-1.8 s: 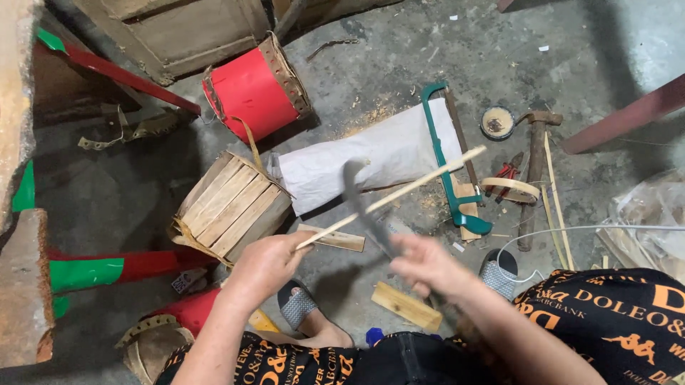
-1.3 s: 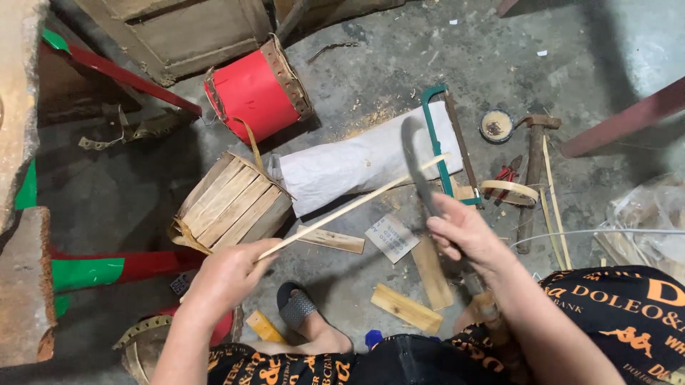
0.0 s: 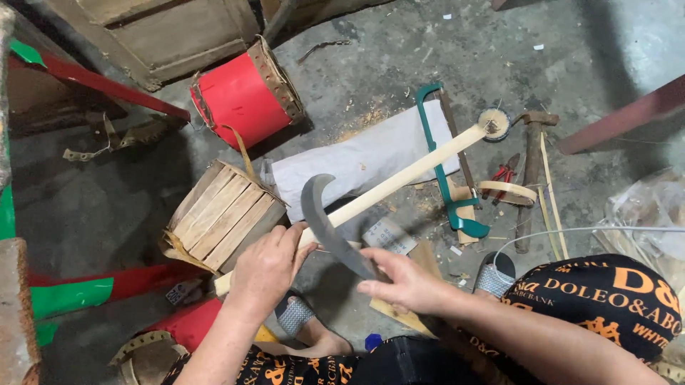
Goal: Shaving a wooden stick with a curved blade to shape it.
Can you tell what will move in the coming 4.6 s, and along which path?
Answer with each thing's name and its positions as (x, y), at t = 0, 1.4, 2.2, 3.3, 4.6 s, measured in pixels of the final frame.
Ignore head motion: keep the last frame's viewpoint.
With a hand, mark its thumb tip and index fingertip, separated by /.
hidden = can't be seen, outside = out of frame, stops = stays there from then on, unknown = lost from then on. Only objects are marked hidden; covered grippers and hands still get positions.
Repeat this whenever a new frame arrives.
long flat pale wooden strip: (355, 207) (302, 225) (368, 215) (369, 210) (365, 215)
curved hooked blade with wooden handle: (362, 265) (452, 190) (364, 264) (378, 254) (371, 260)
left hand: (312, 246)/(302, 226) (271, 257)/(261, 240) (332, 252)/(309, 254) (321, 255)/(317, 245) (307, 261)/(306, 242)
right hand: (357, 286)/(355, 254) (433, 190)/(426, 178) (367, 288)/(358, 267) (376, 272)/(375, 253) (373, 289)/(374, 266)

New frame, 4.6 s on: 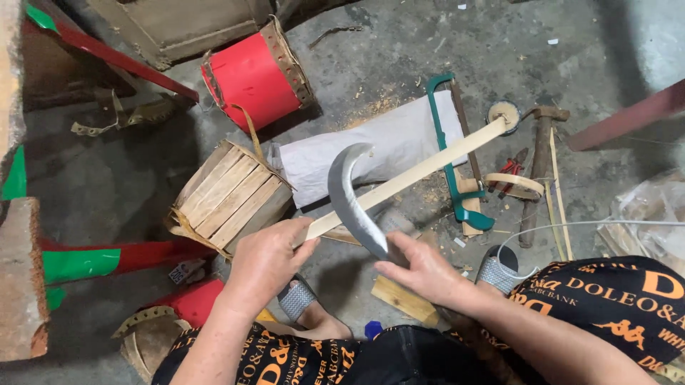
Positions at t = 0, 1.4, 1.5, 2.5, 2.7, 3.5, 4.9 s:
long flat pale wooden strip: (375, 197) (346, 213) (353, 209) (317, 224) (312, 217) (366, 209) (357, 214)
curved hooked blade with wooden handle: (377, 244) (384, 244) (375, 254) (476, 183) (460, 193) (372, 261) (371, 252)
left hand: (314, 240)/(313, 222) (327, 232)/(323, 218) (327, 225)/(321, 220) (296, 248)/(310, 218) (300, 232)/(313, 211) (348, 241)/(358, 232) (342, 243)/(329, 244)
right hand: (379, 272)/(379, 250) (381, 268)/(379, 207) (374, 281)/(370, 220) (465, 195)/(469, 149) (452, 205)/(450, 159) (370, 286)/(366, 260) (369, 276)/(363, 250)

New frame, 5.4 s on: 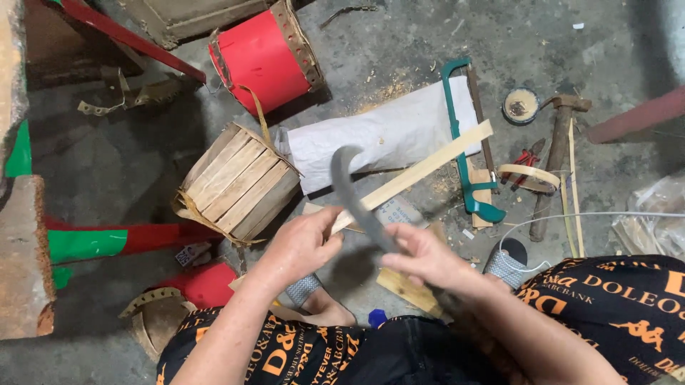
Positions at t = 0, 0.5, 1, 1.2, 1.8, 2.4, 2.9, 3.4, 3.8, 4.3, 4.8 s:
long flat pale wooden strip: (368, 203) (361, 211) (365, 213) (361, 212) (352, 194) (371, 217) (368, 223) (362, 209) (364, 211) (345, 218) (334, 224)
curved hooked blade with wooden handle: (384, 240) (391, 228) (385, 238) (403, 217) (407, 220) (377, 247) (387, 235) (392, 233) (372, 251) (405, 220) (402, 220)
left hand: (343, 236)/(347, 219) (341, 245)/(349, 235) (344, 245)/(363, 223) (337, 243)/(360, 227) (335, 210)/(345, 231) (354, 249)/(377, 236) (358, 249)/(381, 222) (347, 225)/(361, 214) (355, 245)/(363, 227) (339, 239)/(333, 227) (331, 235)/(317, 239)
right hand: (381, 260)/(373, 235) (391, 246)/(385, 226) (382, 256)/(375, 231) (400, 237)/(395, 218) (408, 242)/(397, 215) (380, 269)/(381, 201) (391, 250)/(385, 199) (395, 256)/(395, 199) (377, 277)/(370, 241) (405, 237)/(402, 203) (399, 240)/(397, 215)

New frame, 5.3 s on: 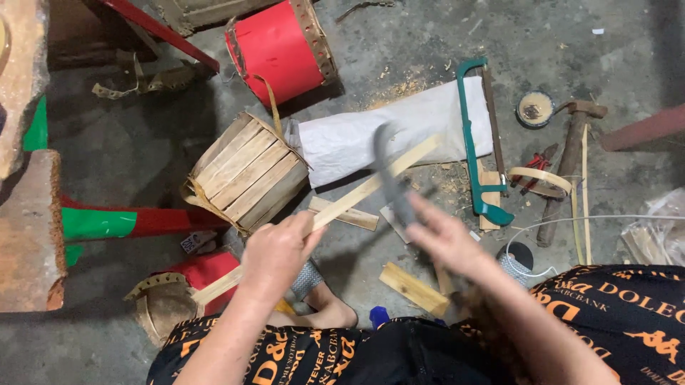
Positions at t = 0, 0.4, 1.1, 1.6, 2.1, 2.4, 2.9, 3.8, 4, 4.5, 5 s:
long flat pale wooden strip: (322, 218) (330, 221) (314, 222) (321, 214) (329, 212) (322, 215) (318, 214) (306, 225) (293, 225) (310, 233) (277, 235)
curved hooked blade with wooden handle: (407, 216) (392, 235) (458, 189) (404, 223) (423, 217) (421, 214) (412, 211) (451, 201) (448, 203) (427, 211) (458, 195)
left hand: (324, 232)/(309, 233) (327, 238)/(310, 241) (309, 241)/(292, 237) (324, 224)/(311, 223) (329, 225)/(312, 229) (321, 225)/(309, 228) (322, 226)/(306, 223) (307, 236)/(295, 243) (297, 234)/(285, 233) (309, 250)/(297, 244) (283, 246)/(274, 243)
right hand: (406, 227)/(408, 190) (394, 256)/(394, 207) (444, 198)/(451, 173) (394, 242)/(387, 206) (411, 231)/(407, 202) (412, 228)/(416, 194) (404, 240)/(407, 200) (441, 212)/(440, 182) (437, 218)/(439, 182) (420, 217)/(441, 163) (454, 206)/(459, 166)

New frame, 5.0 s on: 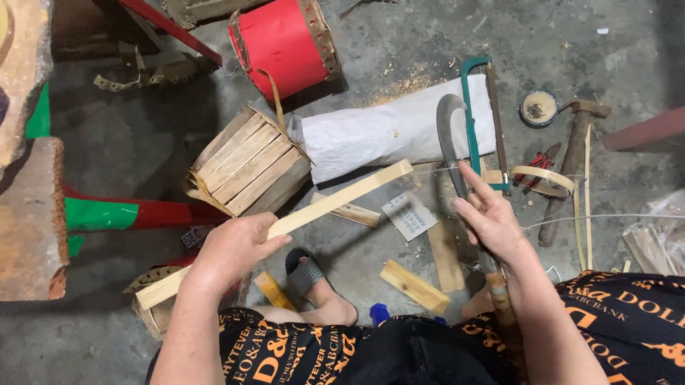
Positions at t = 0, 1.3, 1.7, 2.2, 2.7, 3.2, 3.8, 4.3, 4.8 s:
long flat pale wooden strip: (280, 229) (301, 240) (291, 233) (302, 234) (285, 242) (290, 235) (280, 238) (302, 242) (286, 234)
curved hooked blade with wooden handle: (462, 192) (447, 198) (433, 205) (408, 218) (430, 203) (412, 211) (446, 195) (426, 207) (457, 193)
left hand: (286, 241)/(277, 237) (302, 245)/(289, 266) (304, 241)/(289, 246) (305, 247)/(293, 246) (293, 253)/(283, 251) (293, 248)/(283, 248) (287, 246)/(277, 252) (305, 249)/(289, 267) (296, 237)/(280, 254)
right hand: (458, 203)/(464, 163) (442, 212)/(443, 170) (432, 222)/(451, 169) (407, 232)/(440, 183) (426, 211)/(430, 178) (411, 225)/(432, 174) (444, 207)/(447, 173) (424, 222)/(442, 174) (455, 205)/(459, 172)

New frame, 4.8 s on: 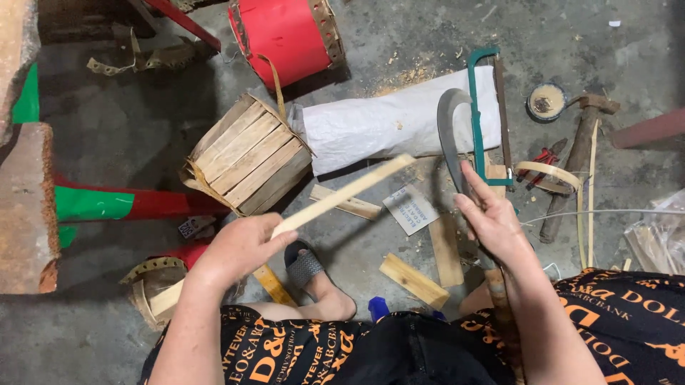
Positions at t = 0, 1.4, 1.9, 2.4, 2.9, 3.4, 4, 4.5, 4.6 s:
long flat pale wooden strip: (288, 227) (330, 213) (352, 206) (368, 205) (374, 198) (366, 197) (394, 210) (386, 214) (382, 210)
curved hooked blade with wooden handle: (463, 188) (464, 198) (484, 198) (478, 202) (469, 203) (500, 197) (423, 219) (438, 209) (455, 193)
left hand: (298, 230)/(282, 247) (323, 234)/(308, 231) (337, 234)/(328, 230) (351, 231)/(343, 227) (361, 225)/(351, 222) (356, 223)/(346, 215) (376, 229)/(368, 222) (372, 232)/(363, 230) (369, 227)/(364, 224)
right hand: (461, 200)/(465, 166) (460, 211)/(447, 184) (487, 181)/(467, 181) (480, 191)/(460, 193) (471, 202)/(452, 199) (509, 186)/(471, 219) (425, 234)/(458, 177) (436, 222)/(435, 184) (453, 213)/(456, 178)

